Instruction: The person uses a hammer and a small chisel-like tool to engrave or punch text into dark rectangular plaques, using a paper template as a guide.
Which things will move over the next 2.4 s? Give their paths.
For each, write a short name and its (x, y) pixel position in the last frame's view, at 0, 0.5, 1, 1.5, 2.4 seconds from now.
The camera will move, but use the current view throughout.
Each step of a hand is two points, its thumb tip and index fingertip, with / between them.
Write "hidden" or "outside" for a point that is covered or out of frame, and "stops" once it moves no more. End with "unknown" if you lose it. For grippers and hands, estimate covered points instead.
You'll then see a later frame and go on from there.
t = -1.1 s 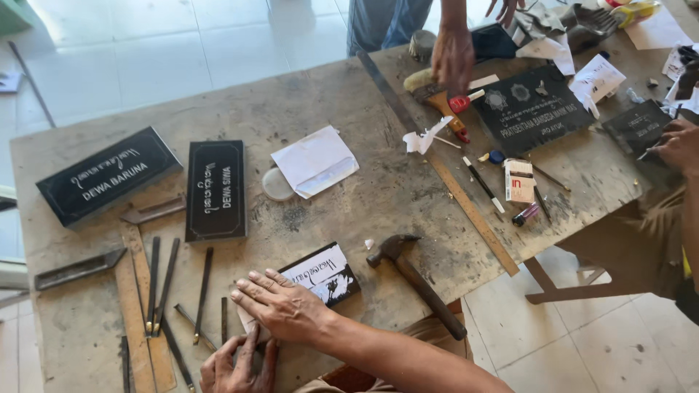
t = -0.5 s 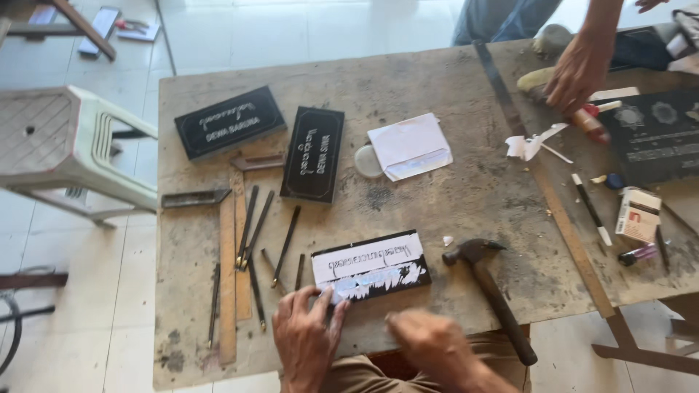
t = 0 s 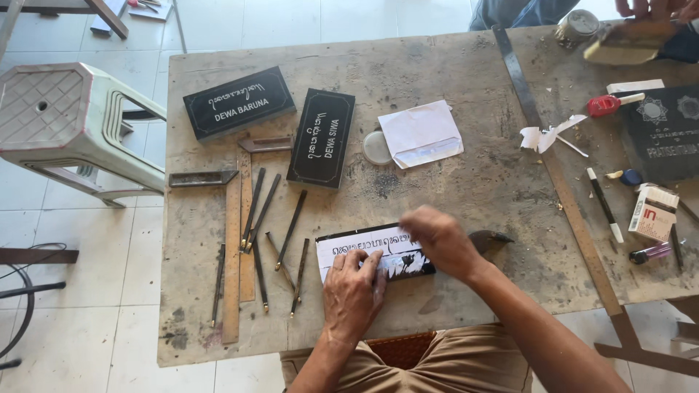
left hand: (382, 269)/(379, 248) (395, 270)/(401, 264) (387, 283)/(387, 267) (395, 275)/(382, 276) (358, 240)/(355, 236)
right hand: (410, 226)/(405, 231) (419, 263)/(415, 255) (407, 289)/(414, 256) (420, 258)/(422, 242) (418, 252)/(415, 239)

